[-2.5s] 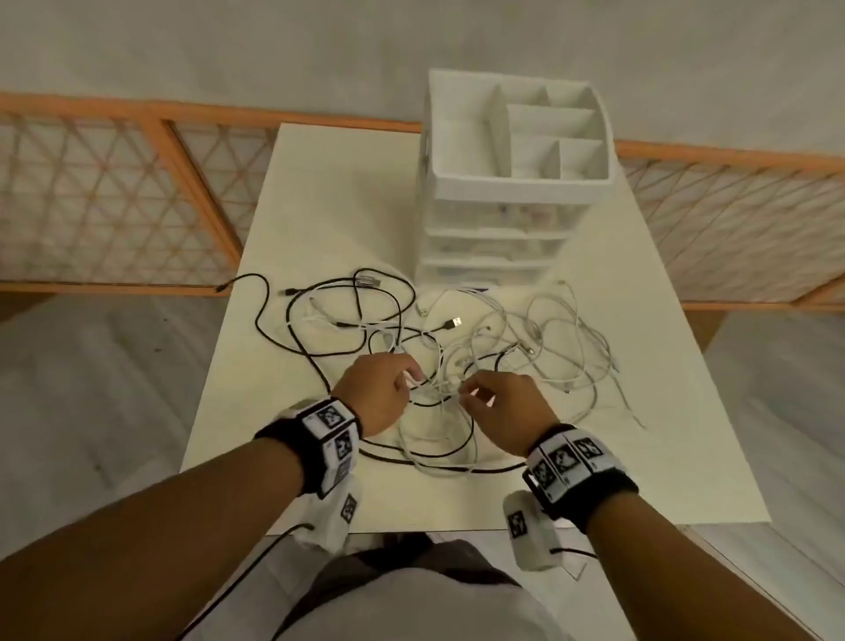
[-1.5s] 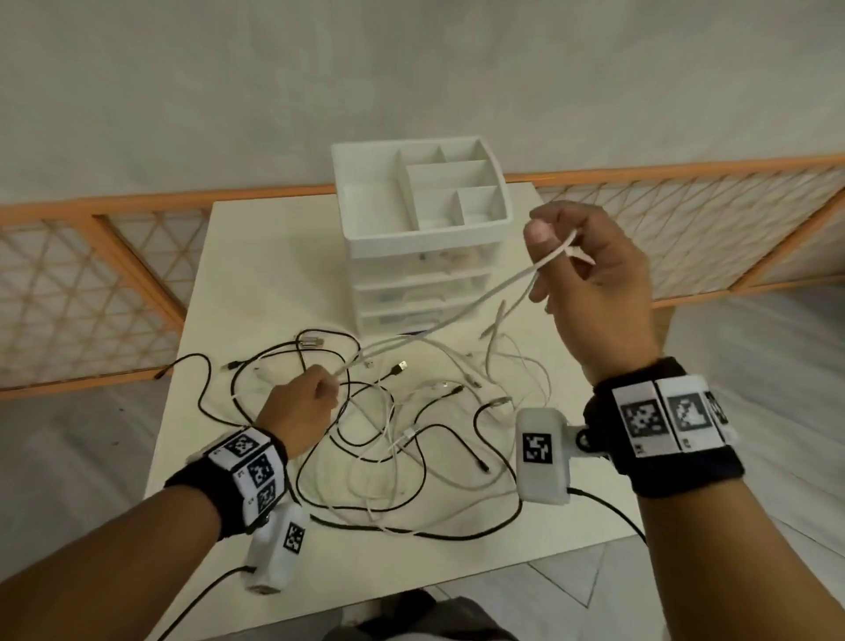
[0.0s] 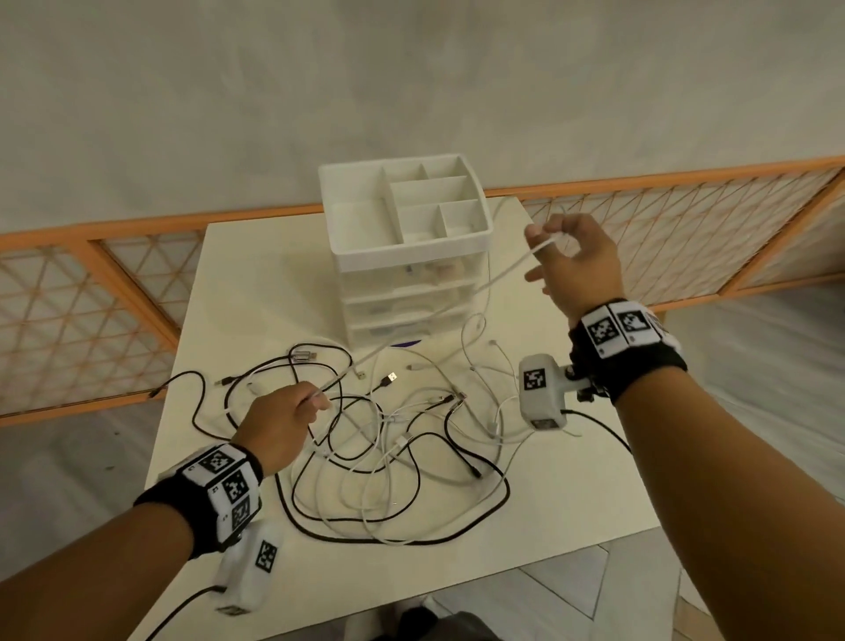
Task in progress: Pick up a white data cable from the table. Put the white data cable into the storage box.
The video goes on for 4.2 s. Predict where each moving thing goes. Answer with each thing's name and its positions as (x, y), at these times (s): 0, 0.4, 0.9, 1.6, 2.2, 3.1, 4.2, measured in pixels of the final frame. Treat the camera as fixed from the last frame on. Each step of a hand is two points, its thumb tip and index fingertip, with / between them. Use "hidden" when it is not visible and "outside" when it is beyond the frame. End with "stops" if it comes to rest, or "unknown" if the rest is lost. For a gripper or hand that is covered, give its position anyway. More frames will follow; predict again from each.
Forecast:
bunch of white data cables: (449, 311) (428, 366) (411, 411) (402, 406) (395, 333) (405, 306) (404, 307)
left hand: (312, 398)/(325, 413) (313, 405)/(317, 432) (375, 450)/(374, 470) (373, 442)/(371, 457) (341, 368)/(336, 403) (291, 319)/(303, 357) (367, 269)/(376, 323)
right hand: (532, 222)/(545, 230) (543, 315)/(539, 250) (441, 396)/(435, 378) (410, 535)/(408, 536) (451, 311)/(456, 313) (526, 214)/(512, 214) (415, 334)/(412, 337)

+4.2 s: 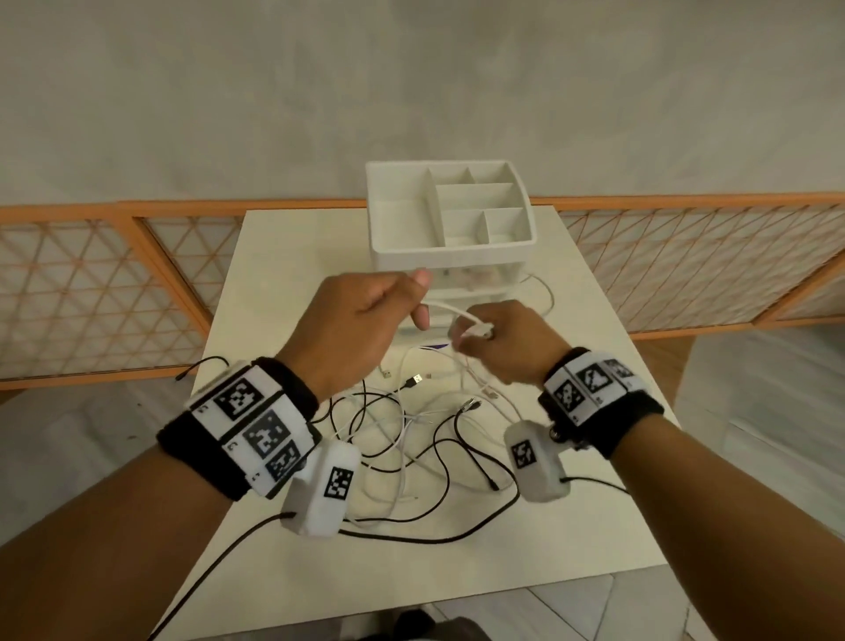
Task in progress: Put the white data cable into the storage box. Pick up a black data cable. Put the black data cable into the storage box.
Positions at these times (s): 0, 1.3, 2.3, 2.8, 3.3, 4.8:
bunch of white data cables: (449, 312) (423, 390) (422, 344) (418, 331) (423, 356) (372, 381)
thick black data cable: (429, 541) (429, 391) (435, 287) (455, 329) (417, 327) (361, 386)
left hand: (421, 271)/(424, 326) (417, 384)/(425, 414) (337, 326)/(350, 351) (315, 336)/(333, 358) (372, 330)/(379, 359) (287, 372)/(303, 391)
right hand: (454, 339)/(450, 341) (437, 389)/(431, 385) (513, 229)/(534, 252) (564, 290)/(581, 241) (432, 327)/(441, 330) (422, 366)/(430, 380)

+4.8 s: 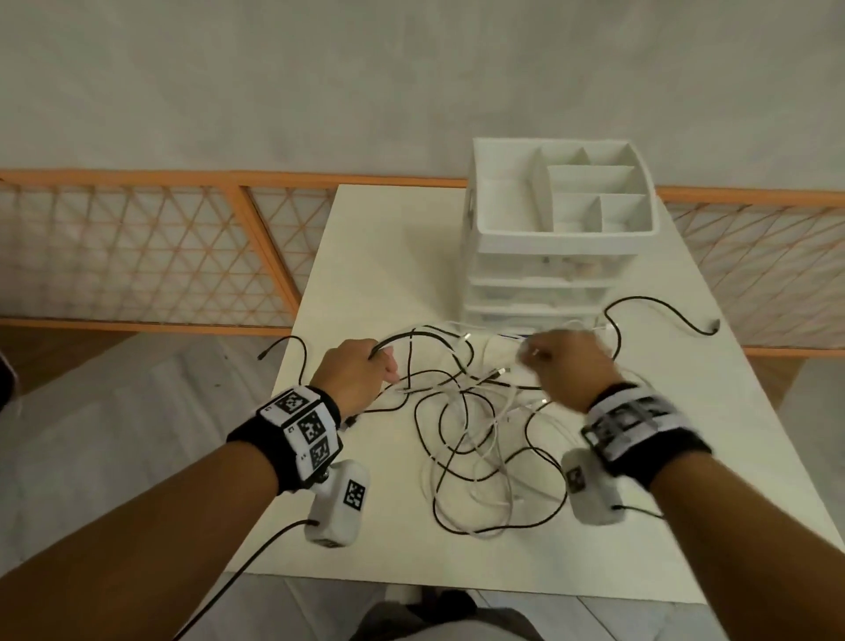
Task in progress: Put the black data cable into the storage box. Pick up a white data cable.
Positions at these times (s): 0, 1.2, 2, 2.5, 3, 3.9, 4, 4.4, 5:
bunch of white data cables: (462, 363) (522, 304) (525, 306) (530, 326) (528, 344) (550, 301) (558, 264) (561, 244) (581, 281)
thick black data cable: (462, 367) (519, 339) (537, 293) (537, 404) (553, 405) (554, 298) (583, 258) (563, 221) (596, 285)
left hand: (382, 345)/(395, 365) (460, 271)/(478, 285) (509, 288)/(508, 315) (431, 334)/(442, 348) (441, 314)/(429, 328) (541, 277)/(524, 317) (514, 230)/(516, 270) (461, 222)/(450, 275) (451, 315)/(450, 347)
right hand: (515, 355)/(520, 370) (616, 268)/(610, 269) (514, 338)/(508, 309) (704, 266)/(703, 289) (658, 306)/(678, 275) (521, 323)/(531, 337) (554, 341)/(567, 361) (667, 237)/(676, 262) (745, 210)/(756, 200)

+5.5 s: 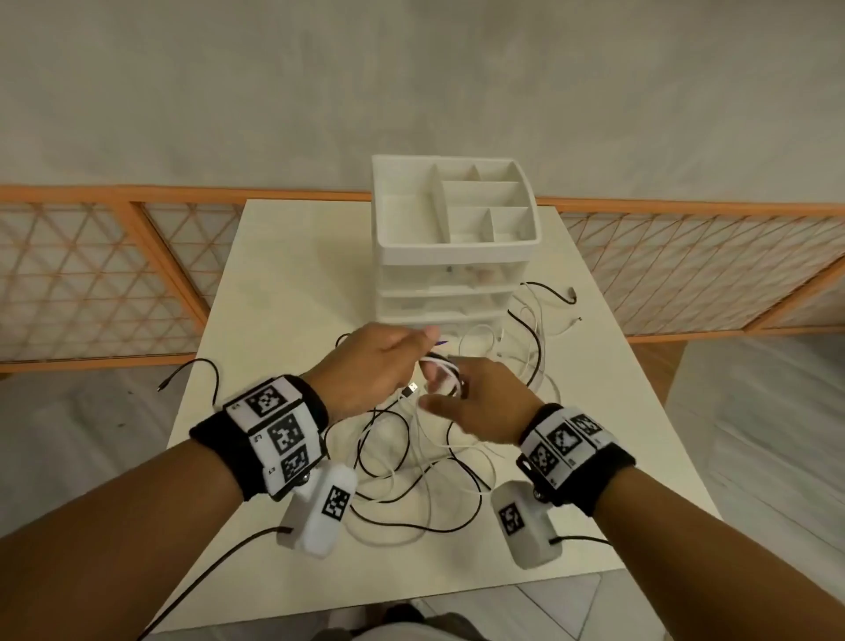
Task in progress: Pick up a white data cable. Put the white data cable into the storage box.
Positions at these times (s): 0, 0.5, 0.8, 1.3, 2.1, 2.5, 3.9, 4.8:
bunch of white data cables: (445, 369) (434, 355) (440, 342) (443, 288) (440, 295) (428, 314) (427, 266) (438, 326)
thick black data cable: (452, 367) (460, 355) (465, 368) (454, 351) (447, 342) (441, 352) (439, 349) (451, 330)
left hand: (437, 327)/(430, 375) (364, 371)/(358, 404) (394, 328)/(373, 356) (387, 286)/(383, 312) (340, 290)/(344, 321) (345, 287)/(343, 317) (345, 266)/(349, 290) (437, 310)/(413, 347)
right hand: (422, 401)/(433, 392) (477, 395)/(488, 369) (420, 422)/(419, 422) (496, 235)/(493, 238) (610, 208)/(582, 233) (477, 330)/(498, 315) (501, 247)/(497, 242) (412, 340)/(420, 331)

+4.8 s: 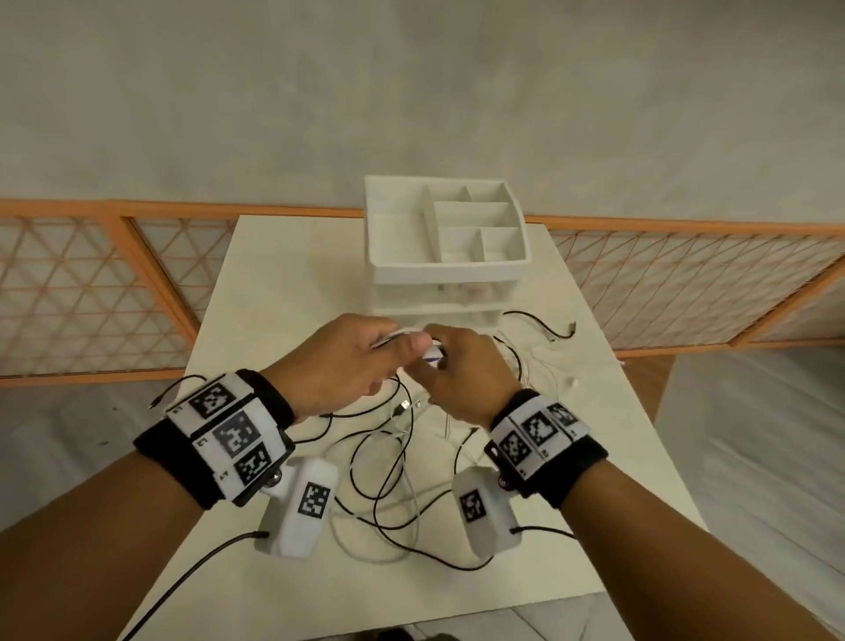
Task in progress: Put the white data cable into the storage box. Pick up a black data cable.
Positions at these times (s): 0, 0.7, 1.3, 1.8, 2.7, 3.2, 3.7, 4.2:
bunch of white data cables: (429, 348) (414, 411) (433, 394) (443, 350) (486, 327) (457, 353) (433, 379) (431, 369)
thick black data cable: (442, 352) (532, 396) (524, 407) (537, 394) (485, 425) (503, 349) (541, 378) (535, 389)
thin black data cable: (195, 377) (195, 377) (250, 443) (346, 354) (397, 429) (424, 370) (437, 397) (428, 371)
left hand: (428, 333)/(404, 370) (409, 402)/(379, 428) (303, 465)/(300, 447) (373, 356)/(379, 349) (407, 351)/(409, 358) (412, 403)/(390, 381) (392, 389)/(401, 303) (385, 344)/(393, 366)
right hand: (403, 361)/(411, 351) (410, 421)/(397, 347) (419, 402)/(423, 427) (431, 352)/(428, 376) (476, 325)/(480, 352) (444, 376)/(440, 378) (429, 394)/(442, 407) (421, 401)/(433, 379)

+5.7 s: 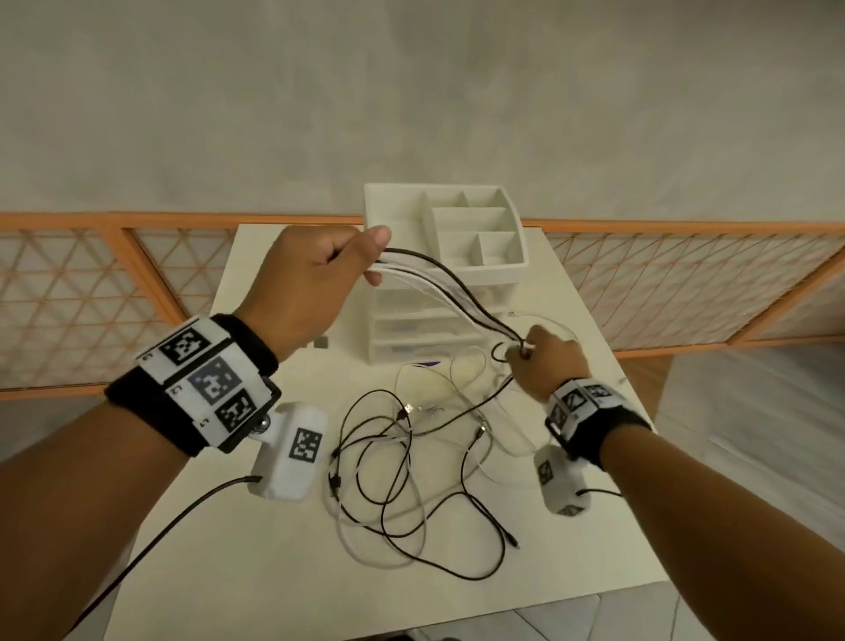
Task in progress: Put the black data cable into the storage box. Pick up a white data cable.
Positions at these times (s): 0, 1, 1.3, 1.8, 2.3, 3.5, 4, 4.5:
bunch of white data cables: (449, 293) (458, 329) (482, 297) (442, 388) (455, 411) (462, 384) (446, 328) (413, 318)
thick black data cable: (456, 280) (464, 325) (482, 300) (487, 369) (480, 400) (487, 378) (445, 310) (410, 308)
thin black data cable: (452, 296) (464, 329) (482, 304) (445, 383) (461, 404) (475, 391) hidden hidden
long thin black data cable: (409, 502) (409, 502) (409, 502) (409, 502) (409, 502) (527, 373) (468, 483) (439, 490)
left hand: (379, 223)/(376, 279) (384, 329)/(368, 367) (378, 341)/(375, 370) (419, 375)/(429, 389) (373, 448)/(369, 464) (381, 394)/(373, 415) (420, 321)/(421, 341) (404, 332)/(408, 340)
right hand: (509, 348)/(525, 357) (529, 298)/(538, 322) (562, 210)/(581, 229) (423, 423)/(421, 373) (475, 442)/(481, 388) (594, 291)/(592, 278) (447, 370)/(448, 317) (435, 319)/(435, 316)

